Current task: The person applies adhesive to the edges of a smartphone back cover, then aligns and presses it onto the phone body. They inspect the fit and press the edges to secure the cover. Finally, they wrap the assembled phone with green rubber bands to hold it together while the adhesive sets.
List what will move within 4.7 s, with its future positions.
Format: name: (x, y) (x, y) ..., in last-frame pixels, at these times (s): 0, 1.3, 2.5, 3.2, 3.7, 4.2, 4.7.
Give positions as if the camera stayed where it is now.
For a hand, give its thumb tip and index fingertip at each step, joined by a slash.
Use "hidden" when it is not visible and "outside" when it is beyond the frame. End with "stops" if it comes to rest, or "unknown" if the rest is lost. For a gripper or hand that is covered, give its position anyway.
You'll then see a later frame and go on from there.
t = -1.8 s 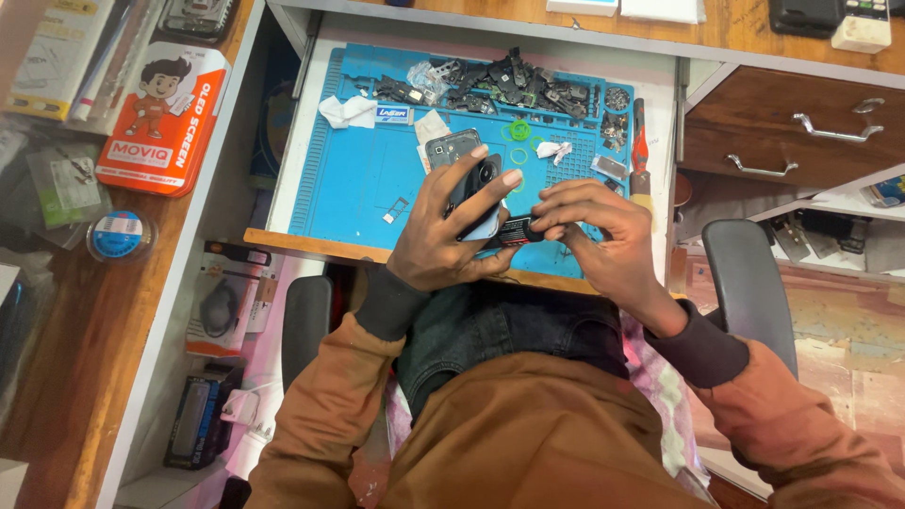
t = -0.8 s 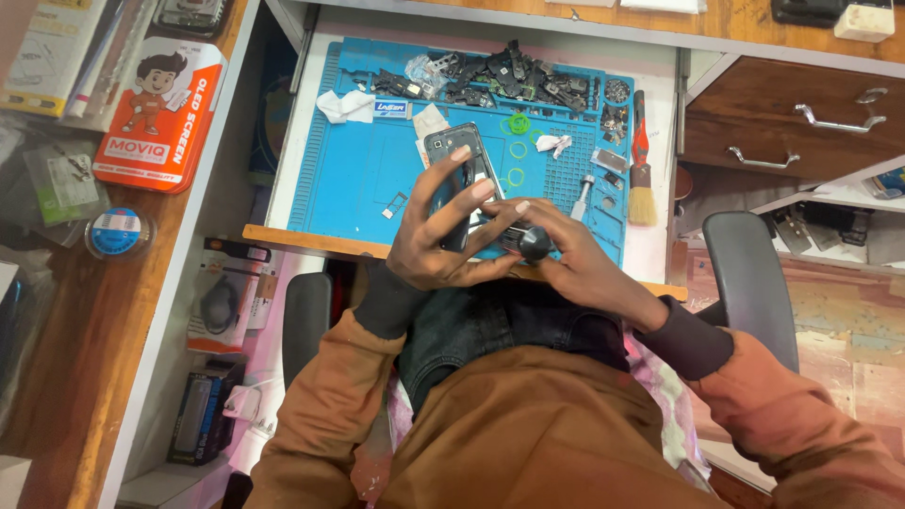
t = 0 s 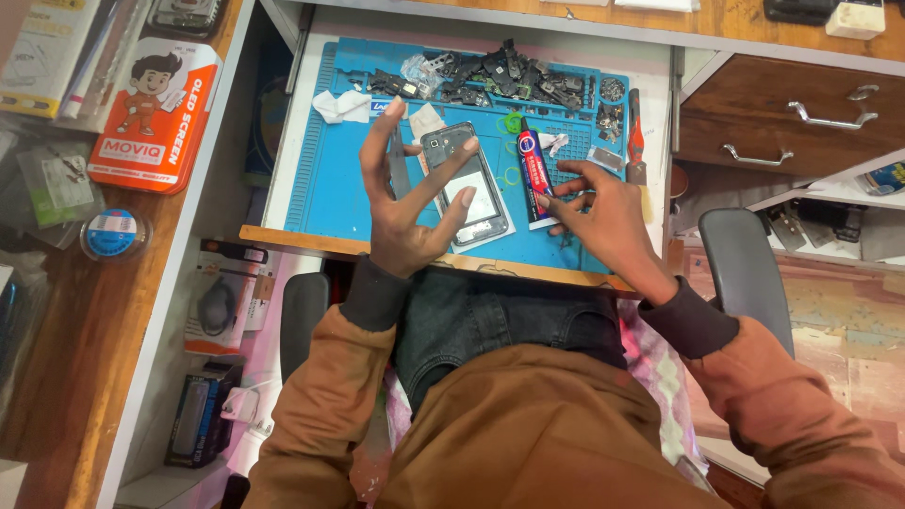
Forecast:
blue-gray phone back cover with sticker: (396, 163) (502, 196) (537, 165) (539, 164) (538, 164) (545, 156) (561, 153)
smartphone body: (465, 184) (465, 184) (465, 184) (463, 181) (455, 185) (452, 177) (446, 168)
left hand: (468, 189)/(469, 153) (384, 150)/(377, 101) (389, 129)/(406, 107) (424, 136)/(421, 122) (410, 133)/(405, 106) (423, 138)/(428, 116) (488, 182)/(416, 107)
right hand: (544, 203)/(557, 168) (555, 192)/(487, 202) (588, 166)/(521, 154) (578, 176)/(528, 151) (579, 180)/(530, 153) (586, 176)/(532, 150) (608, 181)/(557, 148)

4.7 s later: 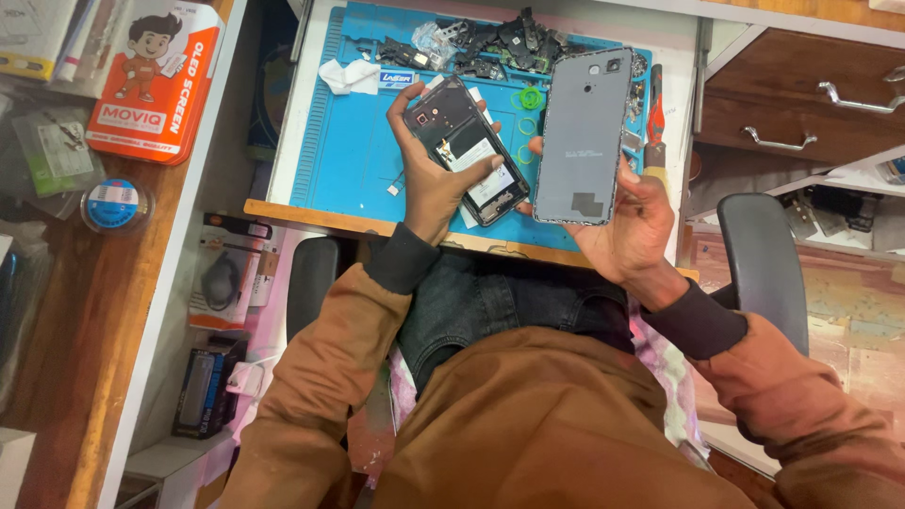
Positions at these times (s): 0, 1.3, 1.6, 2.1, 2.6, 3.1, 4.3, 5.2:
blue-gray phone back cover with sticker: (583, 136) (660, 97) (623, 115) (512, 167) (503, 173) (571, 124) (590, 160) (512, 166)
smartphone body: (465, 150) (457, 141) (471, 159) (473, 162) (479, 183) (484, 169) (481, 169) (464, 167)
left hand: (502, 165)/(429, 81) (367, 118)/(427, 81) (384, 121)/(434, 75) (408, 132)/(453, 79) (416, 144)/(468, 92) (396, 133)/(462, 77) (395, 128)/(461, 78) (403, 128)/(459, 78)
right hand: (632, 168)/(577, 131) (702, 161)/(628, 96) (618, 200)/(623, 98) (525, 242)/(540, 149) (515, 244)/(535, 155) (561, 204)/(603, 111) (675, 198)/(563, 175) (520, 233)/(543, 174)

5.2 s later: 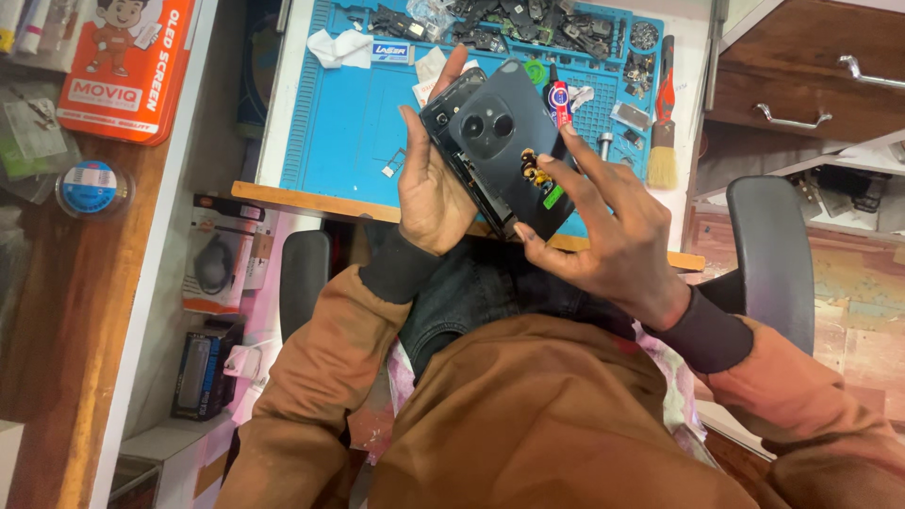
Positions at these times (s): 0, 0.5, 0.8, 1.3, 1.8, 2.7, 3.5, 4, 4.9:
blue-gray phone back cover with sticker: (515, 150) (550, 117) (626, 102) (586, 121) (564, 123) (499, 156) (504, 161) (505, 165) (508, 172)
smartphone body: (464, 156) (483, 154) (484, 154) (482, 153) (481, 153) (482, 165) (497, 164) (501, 166) (505, 172)
left hand: (398, 108)/(459, 53) (389, 105)/(456, 55) (387, 107)/(457, 49) (387, 107)/(464, 51) (390, 108)/(466, 53) (406, 111)/(476, 68) (416, 122)/(491, 75) (483, 138)/(492, 69) (445, 122)/(476, 78)
right hand: (522, 221)/(548, 160) (548, 205)/(591, 121) (599, 188)/(650, 102) (560, 219)/(618, 128) (542, 229)/(596, 129) (508, 233)/(543, 142) (500, 237)/(533, 152) (501, 237)/(530, 155) (539, 191)/(530, 159)

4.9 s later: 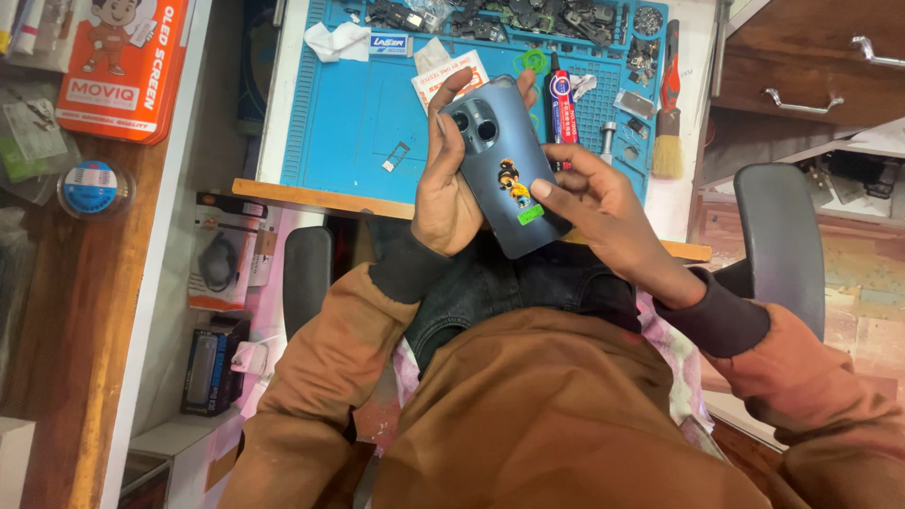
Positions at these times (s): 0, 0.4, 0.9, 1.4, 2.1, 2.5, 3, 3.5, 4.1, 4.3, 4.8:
blue-gray phone back cover with sticker: (506, 167) (510, 163) (525, 171) (540, 211) (538, 206) (542, 208) (545, 208) (544, 213) (537, 205) stops
smartphone body: (503, 167) (510, 163) (525, 171) (540, 211) (538, 206) (542, 208) (545, 208) (544, 213) (537, 205) stops
left hand: (441, 118)/(472, 73) (447, 109)/(497, 76) (513, 149)/(520, 109) (546, 189)/(554, 142) (537, 184)/(547, 133) (542, 191)/(548, 140) (546, 190)/(550, 139) (548, 201)/(552, 149) (508, 144)/(544, 147) stops
right hand: (538, 186)/(529, 154) (542, 186)/(537, 154) (557, 171)/(563, 166) (581, 144)/(566, 135) (594, 149)/(562, 132) (597, 151)/(570, 138) (602, 150)/(573, 135) (594, 156)/(575, 147) (586, 153)/(564, 136) (584, 153)/(558, 135) (580, 150)/(552, 127)

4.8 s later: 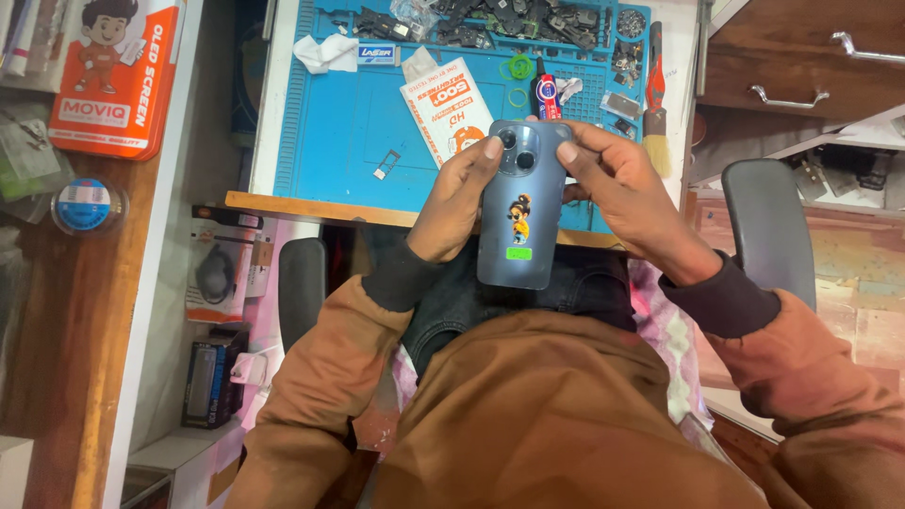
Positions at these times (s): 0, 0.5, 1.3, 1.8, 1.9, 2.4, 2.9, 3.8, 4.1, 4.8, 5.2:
blue-gray phone back cover with sticker: (522, 204) (522, 198) (526, 182) (528, 177) (528, 176) (525, 166) (518, 151) (516, 151) (512, 154) (510, 156) (523, 144)
smartphone body: (522, 204) (522, 198) (526, 182) (528, 177) (528, 176) (525, 166) (518, 151) (516, 151) (512, 154) (510, 156) (523, 144)
left hand: (492, 145)/(526, 148) (517, 173)/(523, 134) (498, 152)/(513, 125) (496, 164)/(505, 122) (495, 163)/(507, 117) (504, 184)/(479, 113) (505, 176)/(474, 94) (496, 172)/(475, 102) (496, 182)/(470, 101) (495, 180)/(465, 102) (500, 174)/(480, 105)
right hand: (563, 148)/(535, 127) (556, 164)/(536, 120) (559, 159)/(551, 93) (561, 154)/(556, 87) (559, 151)/(556, 87) (555, 159)/(538, 128) (548, 163)/(530, 142) (543, 164)/(524, 145) (539, 169)/(521, 148) (536, 169)/(520, 149) (554, 154)/(527, 138)

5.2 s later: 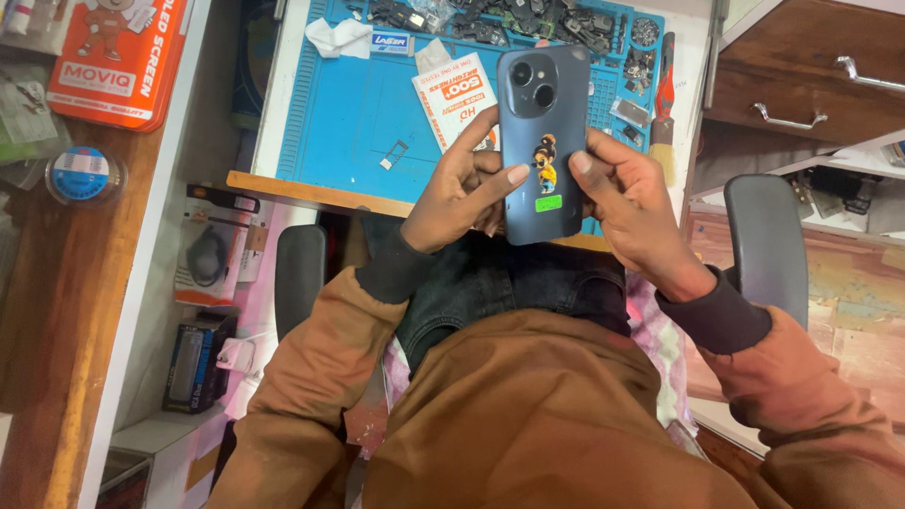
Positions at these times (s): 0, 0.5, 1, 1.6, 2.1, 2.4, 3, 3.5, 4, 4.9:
blue-gray phone back cover with sticker: (544, 144) (550, 137) (547, 134) (541, 127) (535, 124) (542, 127) (533, 121) (534, 129) (514, 151) (548, 197)
smartphone body: (544, 144) (550, 137) (547, 134) (541, 127) (535, 124) (542, 127) (533, 121) (534, 129) (514, 151) (548, 197)
left hand: (520, 173)/(502, 101) (537, 210)/(510, 108) (521, 171)/(520, 110) (525, 181)/(506, 106) (529, 200)/(492, 100) (536, 205)/(503, 108) (534, 209)/(492, 96) (515, 160)/(498, 94) (502, 141)/(514, 115) (526, 170)/(546, 153)
right hand: (578, 157)/(549, 139) (581, 157)/(565, 122) (567, 173)/(549, 128) (566, 175)/(544, 158) (549, 206)/(539, 148) (550, 197)/(544, 157) (550, 200)/(539, 143) (577, 161)/(545, 155) (553, 179)/(560, 209) (581, 162)/(556, 173)

